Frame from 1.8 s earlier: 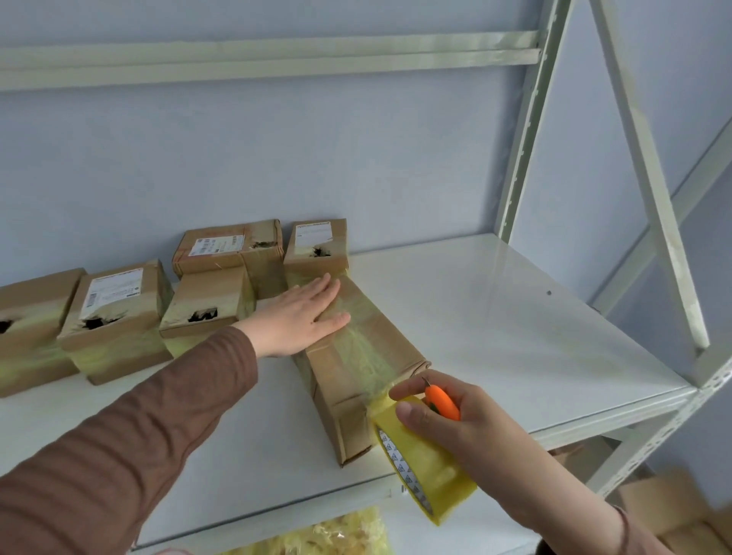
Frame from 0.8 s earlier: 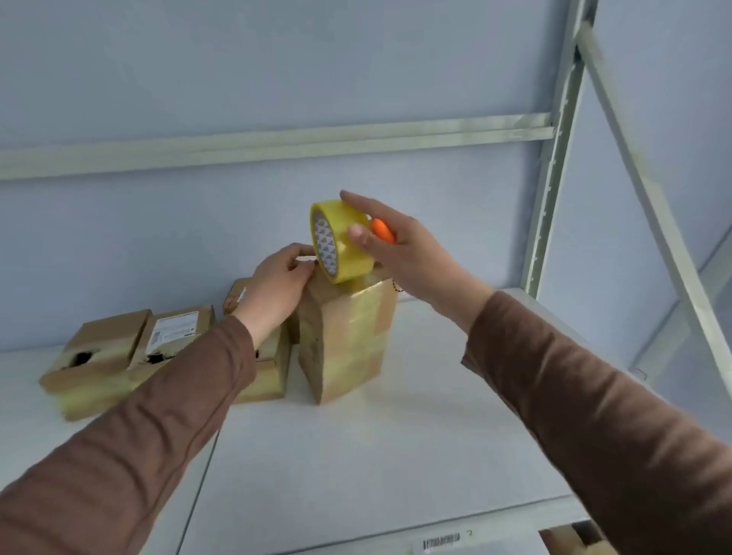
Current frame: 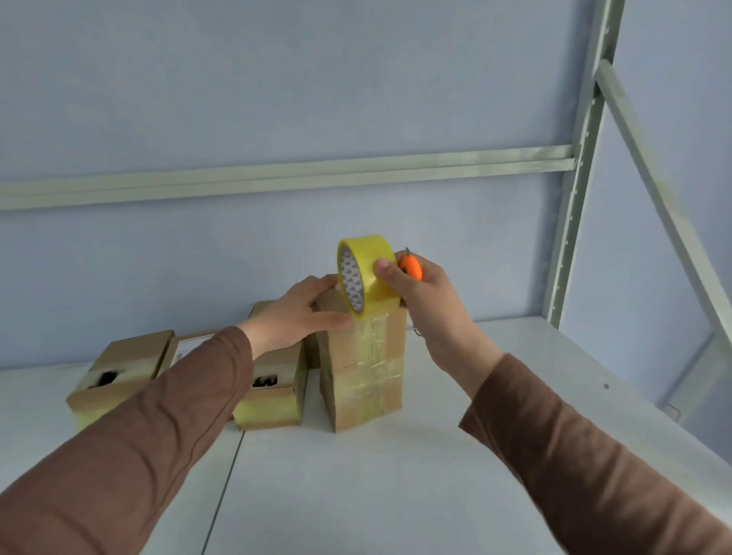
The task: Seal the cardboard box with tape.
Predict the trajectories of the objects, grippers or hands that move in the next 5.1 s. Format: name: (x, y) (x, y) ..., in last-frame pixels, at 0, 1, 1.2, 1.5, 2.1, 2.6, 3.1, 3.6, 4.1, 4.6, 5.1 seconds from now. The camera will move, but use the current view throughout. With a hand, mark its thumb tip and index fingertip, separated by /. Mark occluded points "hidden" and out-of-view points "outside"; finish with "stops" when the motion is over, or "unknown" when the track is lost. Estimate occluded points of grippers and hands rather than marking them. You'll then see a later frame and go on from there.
long taped cardboard box: (363, 364) (356, 417) (376, 449) (381, 455) (380, 438) (379, 436) (388, 421) (385, 438) stops
yellow tape roll: (367, 276) (388, 389) (382, 397) (375, 396) outside outside outside outside outside outside outside
small orange cutter: (411, 268) (436, 390) (428, 393) (422, 411) (472, 514) (482, 541) outside outside (514, 538) (443, 526) (440, 525)
left hand: (352, 314)/(348, 278) (329, 330)/(326, 329) (331, 366)/(346, 331) (350, 409)/(357, 364) (355, 439)/(380, 392) (394, 524)/(408, 447) (374, 494)/(402, 442) outside/(337, 506) (411, 554)/outside outside (437, 548)/(433, 554)
right hand: (377, 259)/(385, 285) (405, 383)/(401, 399) (389, 383)/(391, 400) (388, 407)/(380, 405) (430, 515)/(450, 542) (432, 535)/outside outside outside (484, 546)/(505, 511) (438, 536)/(445, 513) (449, 500)/(434, 509)

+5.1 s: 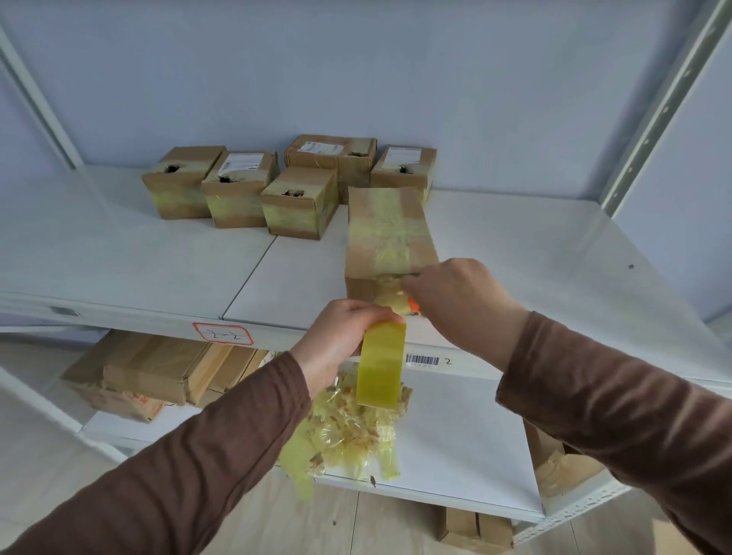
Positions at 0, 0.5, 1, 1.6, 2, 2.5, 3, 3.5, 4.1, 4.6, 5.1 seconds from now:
long taped cardboard box: (390, 244) (390, 244) (390, 244) (390, 244) (390, 244) (390, 244) (391, 249) (395, 257) (384, 251) (388, 251) (379, 255)
yellow tape roll: (381, 364) (358, 380) (340, 387) (187, 291) (187, 258) (196, 263) (202, 256) stops
small orange cutter: (413, 304) (415, 262) (399, 267) (248, 238) (240, 235) (252, 269) stops
left hand: (404, 311)/(402, 321) (383, 324)/(393, 334) (366, 327)/(375, 339) (238, 250)/(231, 269) (236, 244)/(226, 243) (271, 243)/(274, 201) (352, 211)/(342, 197) (355, 231)/(346, 215) (317, 217)/(318, 199) (346, 215)/(336, 200) (369, 213)/(375, 192)
right hand: (426, 291)/(412, 295) (398, 269)/(407, 252) (378, 288)/(403, 262) (221, 246)/(235, 238) (237, 234)/(233, 232) (274, 255)/(265, 234) (425, 269)/(409, 245) (451, 241)/(453, 227) (462, 229)/(471, 212) (445, 215)/(458, 202) (390, 225)/(399, 199)

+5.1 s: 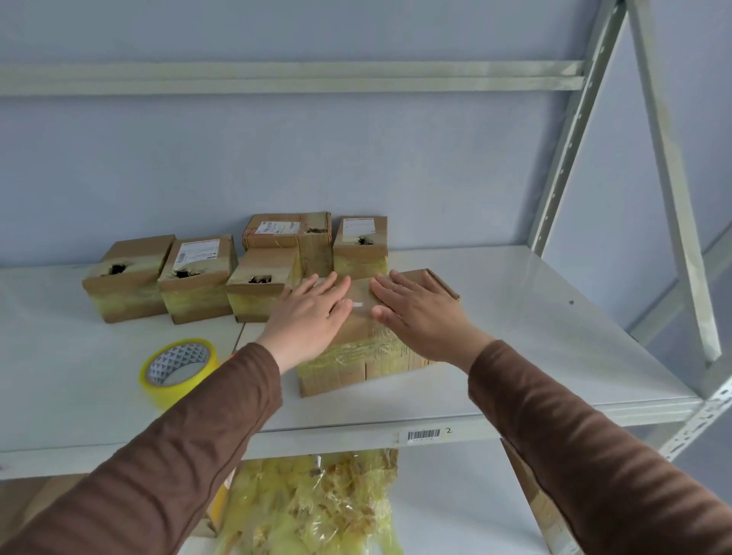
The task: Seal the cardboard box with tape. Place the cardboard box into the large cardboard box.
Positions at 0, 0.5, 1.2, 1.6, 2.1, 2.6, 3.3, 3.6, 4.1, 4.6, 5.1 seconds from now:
long taped cardboard box: (366, 338) (374, 326) (368, 346) (386, 345) (406, 345) (546, 357) outside outside outside outside outside
left hand: (350, 298)/(349, 274) (286, 274)/(306, 289) (337, 320)/(332, 297) (336, 331)/(335, 322) (384, 328)/(393, 334) (508, 389)/(509, 353) outside outside outside outside outside
right hand: (374, 309)/(373, 279) (448, 265)/(434, 288) (401, 315)/(390, 297) (422, 282)/(455, 248) (429, 334)/(426, 329) (562, 411)/(602, 374) outside outside outside outside outside

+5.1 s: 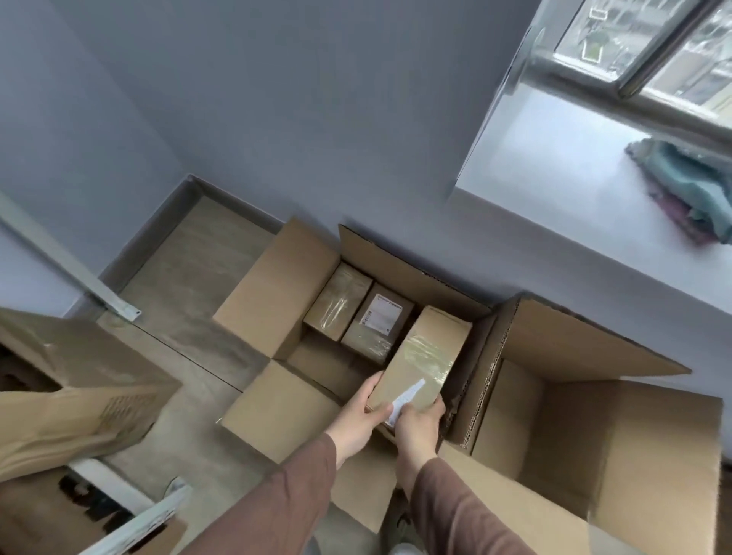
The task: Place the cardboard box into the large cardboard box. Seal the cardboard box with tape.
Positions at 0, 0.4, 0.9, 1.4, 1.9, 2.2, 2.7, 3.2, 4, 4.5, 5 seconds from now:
long taped cardboard box: (421, 366) (412, 356) (415, 350) (440, 359) (440, 359) (440, 359) hidden hidden hidden hidden hidden
left hand: (390, 406)/(384, 373) (391, 395)/(387, 361) (380, 395)/(384, 356) (323, 413)/(300, 369) unknown
right hand: (407, 410)/(426, 388) (400, 396)/(419, 378) (403, 389)/(417, 365) (363, 386)/(378, 354) unknown

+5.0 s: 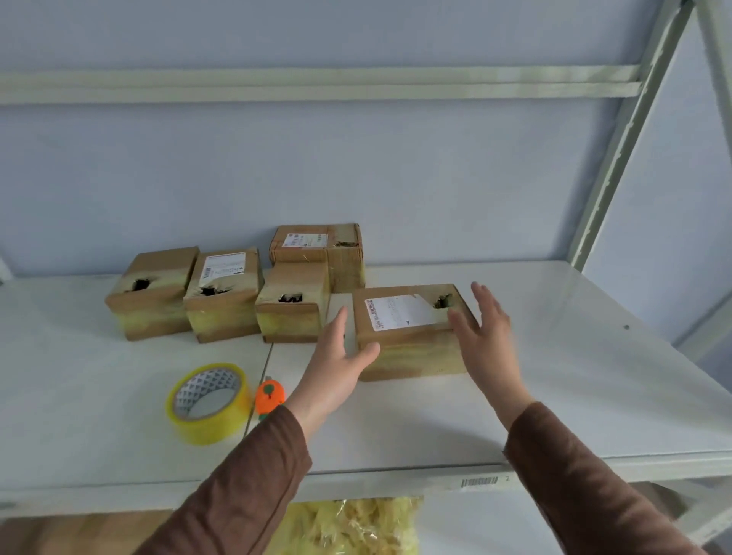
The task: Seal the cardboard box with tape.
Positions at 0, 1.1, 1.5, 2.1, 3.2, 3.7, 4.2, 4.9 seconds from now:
yellow tape roll: (209, 402) (299, 429) (374, 428) (430, 375) (488, 410) (488, 409) (489, 410) (485, 417)
small orange cutter: (270, 397) (340, 371) (441, 333) (475, 388) (506, 367) (509, 369) (509, 372) (503, 380)
small cardboard box with label and hole: (412, 331) (412, 331) (412, 331) (412, 331) (424, 334) (431, 335) (431, 335) (425, 339)
left hand: (378, 340)/(351, 301) (337, 388)/(334, 396) (408, 378)/(396, 386) (412, 295)/(413, 313) (437, 279)/(423, 278) (434, 270)/(440, 277) (443, 275)/(438, 281) (434, 354)/(458, 305)
right hand: (454, 311)/(470, 286) (319, 366)/(320, 382) (416, 328)/(425, 333) (445, 374)/(443, 317) (467, 361)/(472, 359) (468, 358)/(472, 354) (469, 362)/(473, 358) (467, 371)/(470, 367)

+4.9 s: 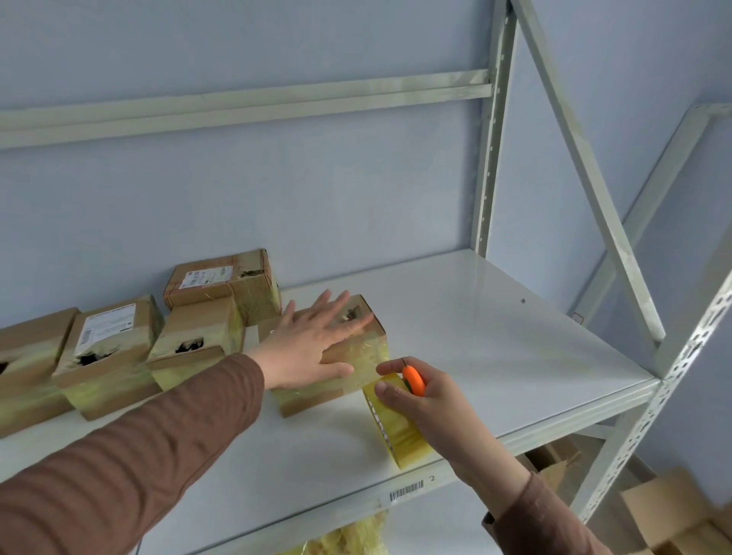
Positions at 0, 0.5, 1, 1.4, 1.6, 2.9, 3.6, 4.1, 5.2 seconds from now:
yellow tape roll: (397, 423) (385, 331) (350, 283) (375, 345) (388, 380) (354, 337) (360, 401) (354, 403) (317, 410)
small orange cutter: (413, 380) (418, 304) (389, 301) (405, 334) (409, 356) (386, 345) (389, 390) (372, 313) (345, 295)
small cardboard box with label and hole: (332, 357) (318, 344) (321, 346) (316, 338) (319, 339) (312, 343) (317, 328) stops
left hand: (353, 366)/(368, 313) (348, 313)/(360, 277) (338, 337)/(342, 279) (335, 326)/(357, 291) (335, 327)/(357, 290) (329, 331)/(346, 309) (332, 339)/(338, 348) (355, 353)/(355, 354) (336, 370)/(340, 383)
right hand: (377, 381)/(380, 375) (388, 297)/(383, 280) (360, 298)/(360, 306) (374, 329)/(398, 350) (380, 354)/(406, 373) (357, 337)/(368, 351) (356, 384)/(386, 406) (368, 318)/(369, 313) (350, 302)/(339, 297)

